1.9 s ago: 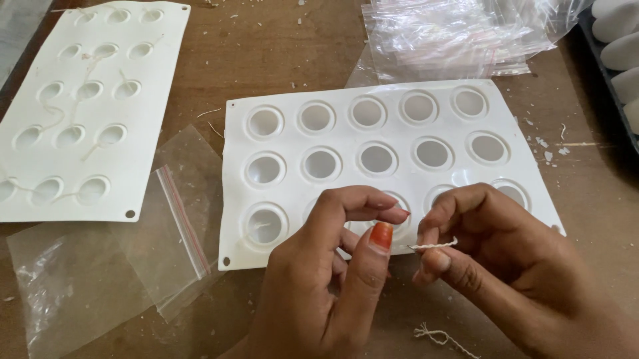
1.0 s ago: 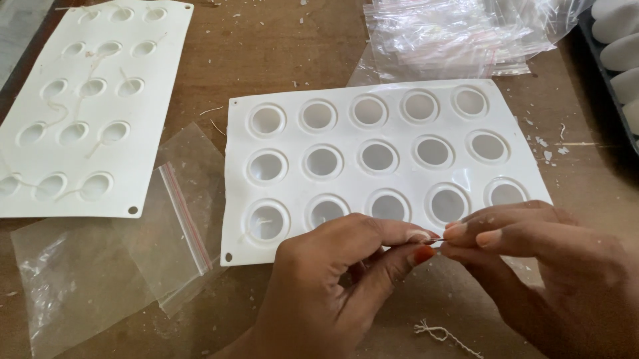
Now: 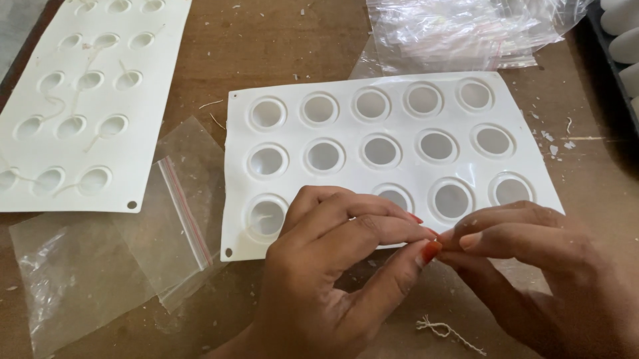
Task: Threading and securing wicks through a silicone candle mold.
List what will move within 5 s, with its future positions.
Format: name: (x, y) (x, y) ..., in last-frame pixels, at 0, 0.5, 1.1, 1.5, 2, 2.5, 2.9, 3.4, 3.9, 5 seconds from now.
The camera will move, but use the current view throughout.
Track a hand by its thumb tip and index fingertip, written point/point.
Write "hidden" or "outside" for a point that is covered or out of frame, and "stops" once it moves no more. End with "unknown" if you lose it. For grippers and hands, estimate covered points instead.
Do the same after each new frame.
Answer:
long metal needle: (435, 240) (425, 245) (430, 247) (433, 249) (436, 247) (440, 263) (501, 250) (538, 224) (564, 205) (410, 259)
short white cotton wick: (426, 250) (417, 261) hidden hidden hidden (434, 264) (479, 252) (520, 241) (545, 234) (461, 350)
left hand: (424, 255)/(421, 234) (404, 237)/(410, 232) (445, 276)/(445, 217) (413, 253)/(418, 230) (405, 254)/(412, 236) (407, 270)/(419, 252) (434, 299)/(429, 286) (406, 290)/(381, 182) (382, 257)/(396, 204) (370, 175)/(360, 182)
right hand: (446, 262)/(482, 232) (443, 264)/(470, 230) (447, 262)/(482, 228) (450, 266)/(470, 246) (458, 245)/(458, 229) (472, 272)/(459, 256) (516, 253)/(517, 235) unknown

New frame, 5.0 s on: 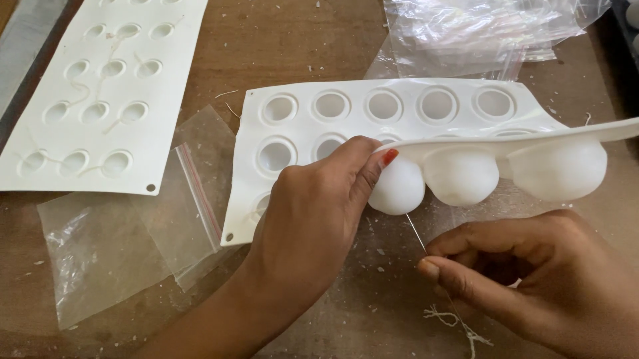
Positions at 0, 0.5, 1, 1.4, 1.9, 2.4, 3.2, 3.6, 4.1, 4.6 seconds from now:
white silicone candle mold: (391, 145) (402, 144) (410, 147) (407, 149) (398, 150) (400, 152) (391, 157) (394, 159) (397, 164) (398, 164)
long metal needle: (423, 246) (424, 243) (417, 224) (416, 231) (414, 239) (399, 162) (440, 186) (456, 173) (468, 175) (481, 167)
short white cotton wick: (472, 339) (459, 330) (448, 301) (442, 293) (416, 296) (428, 274) hidden hidden hidden hidden
left hand: (387, 156)/(376, 164) (401, 171)/(385, 170) (408, 198)/(412, 178) (412, 205)/(415, 180) (406, 190)/(394, 187) (410, 201)/(406, 190) (418, 232)/(418, 209) (426, 237)/(420, 217) stops
right hand: (442, 276)/(435, 269) (427, 264)/(431, 266) (425, 243)/(420, 239) (430, 236)/(422, 226) (428, 279)/(426, 268) (427, 244)/(415, 240) (446, 206)/(436, 185) (455, 186)/(459, 175) (479, 170)/(485, 166) (496, 157)/(506, 157)

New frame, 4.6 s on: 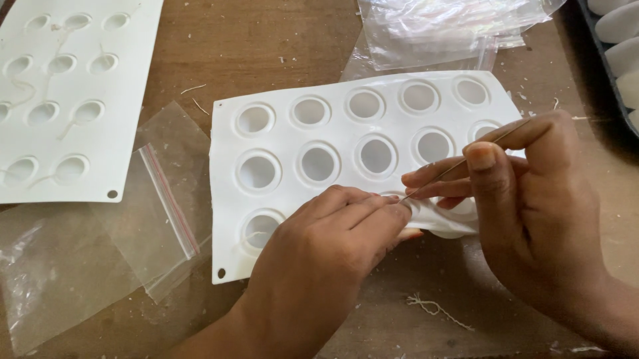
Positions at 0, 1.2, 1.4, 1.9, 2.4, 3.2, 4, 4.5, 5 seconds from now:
long metal needle: (461, 163) (447, 160) (447, 163) (450, 168) (449, 181) (462, 178) hidden hidden hidden
short white cotton wick: hidden (399, 204) (393, 208) (392, 207) (392, 209) (393, 211) (390, 233) (388, 249) hidden
left hand: (405, 241)/(402, 214) (405, 252)/(404, 216) (418, 252)/(389, 191) (389, 228)/(391, 199) (383, 280)/(380, 197) (363, 246)/(379, 215) (369, 218)/(393, 175) (381, 207)/(382, 160) (367, 231)/(387, 181)
right hand: (478, 153)/(485, 151) (482, 133)/(468, 140) (477, 141)/(467, 140) (481, 159)/(466, 144) (469, 183)/(469, 153) (480, 166)/(476, 154) unknown

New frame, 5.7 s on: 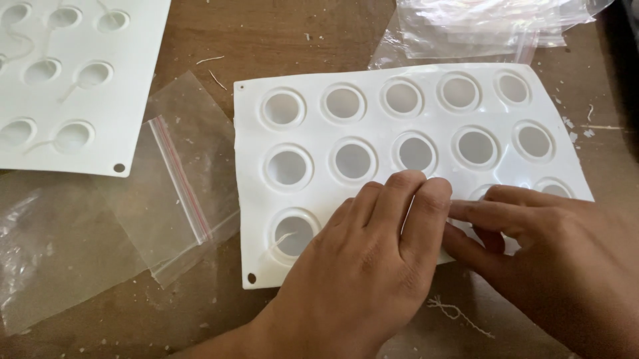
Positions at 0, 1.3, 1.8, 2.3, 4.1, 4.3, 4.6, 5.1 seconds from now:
white silicone candle mold: (412, 162) (445, 167) (444, 175) (452, 182) (439, 166) (449, 180) (439, 184) (427, 173)
short white cotton wick: hidden hidden (459, 210) hidden (474, 243) stops
left hand: (427, 243)/(433, 183) (415, 243)/(453, 166) (423, 235)/(452, 177) (429, 241)/(468, 210) (430, 286)/(449, 238) (449, 289)/(415, 190) (269, 143)/(216, 163) (254, 121)/(206, 124)
right hand: (456, 236)/(458, 220) (461, 221)/(440, 197) (459, 207)/(439, 195) (532, 270)/(564, 244) unknown

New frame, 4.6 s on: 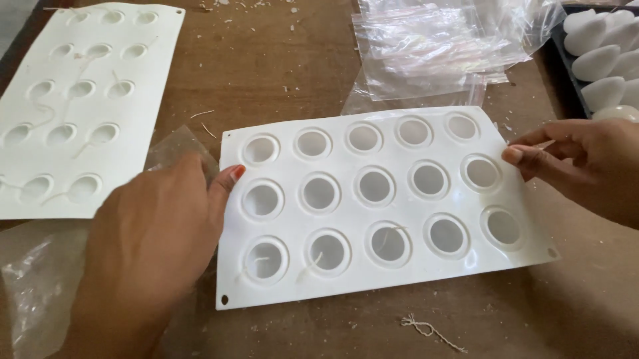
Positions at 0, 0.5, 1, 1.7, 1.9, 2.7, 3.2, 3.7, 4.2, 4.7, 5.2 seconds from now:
white silicone candle mold: (375, 191) (364, 183) (365, 176) (359, 167) stops
frayed white cotton wick: (414, 324) (414, 324) (414, 324) (414, 324) (414, 324) (414, 324) (421, 305) (419, 320) (417, 335) (401, 319) (405, 331)
white cotton wick piece: (445, 340) (445, 340) (445, 340) (445, 340) (445, 340) (429, 328) (441, 324) (439, 327) (437, 330) (463, 302) (471, 305)
left hand: (244, 168)/(205, 187) (230, 151)/(195, 156) (233, 149)/(187, 127) (380, 224)/(388, 193) (433, 304)/(441, 269) (390, 342)/(387, 319) outside/(395, 298) (437, 354)/(422, 341) outside/(427, 334) (379, 328)/(372, 310) (387, 344)/(380, 329)
right hand: (512, 159)/(523, 154) (519, 160)/(531, 147) (516, 153)/(528, 149) (614, 250)/(594, 241) (542, 318)/(528, 292) (444, 340)/(447, 326) (463, 339)/(455, 323) (445, 337)/(439, 305) (458, 338)/(448, 316) (485, 308)/(484, 293) outside/(447, 316)

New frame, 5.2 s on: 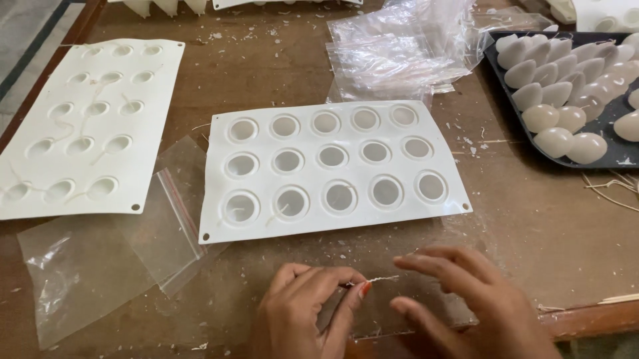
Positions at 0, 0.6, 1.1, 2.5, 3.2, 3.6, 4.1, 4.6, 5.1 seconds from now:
long metal needle: hidden hidden hidden (474, 244) (394, 252) (399, 256) (393, 266) stops
frayed white cotton wick: (375, 280) (378, 274) (381, 268) hidden (383, 247) stops
left hand: (361, 289)/(356, 280) (381, 282)/(385, 278) (397, 278)/(379, 241) (382, 257)/(378, 253) (378, 260)/(378, 252) stops
right hand: (405, 298)/(403, 261) (395, 313)/(397, 293) (417, 285)/(408, 257) (504, 220)/(449, 231) (409, 271)/(403, 252) (413, 275)/(412, 259) (405, 290)/(403, 272) stops

